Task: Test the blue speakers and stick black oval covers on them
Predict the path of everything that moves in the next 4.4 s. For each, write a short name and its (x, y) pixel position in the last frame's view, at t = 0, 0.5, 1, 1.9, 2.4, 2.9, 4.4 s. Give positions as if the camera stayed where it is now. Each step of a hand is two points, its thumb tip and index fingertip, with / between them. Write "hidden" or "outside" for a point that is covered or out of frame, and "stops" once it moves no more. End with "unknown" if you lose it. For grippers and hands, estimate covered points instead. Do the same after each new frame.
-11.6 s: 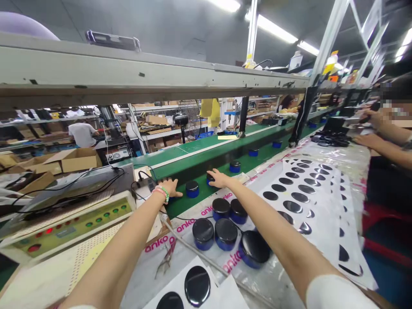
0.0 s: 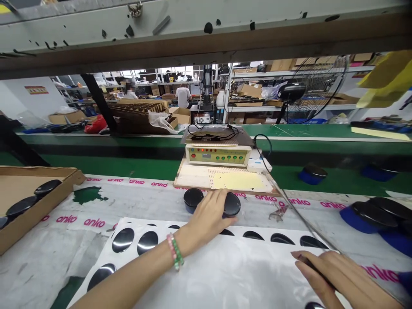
blue speaker with black top: (193, 200) (203, 214) (232, 277) (235, 263) (243, 263) (236, 261) (234, 264)
left hand: (235, 221)/(232, 191) (211, 231)/(202, 198) (224, 280)/(238, 236) (223, 253)/(237, 235) (226, 256)/(244, 240) (233, 255)/(234, 223) (235, 259)/(233, 225)

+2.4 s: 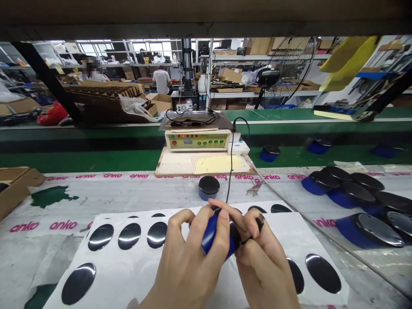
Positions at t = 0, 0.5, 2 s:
blue speaker with black top: (220, 235) (212, 235) (211, 237)
left hand: (206, 232)/(221, 215) (211, 230)/(211, 201) (213, 233)/(210, 202)
right hand: (233, 239)/(253, 239) (246, 235)/(257, 250) (236, 235)/(248, 250)

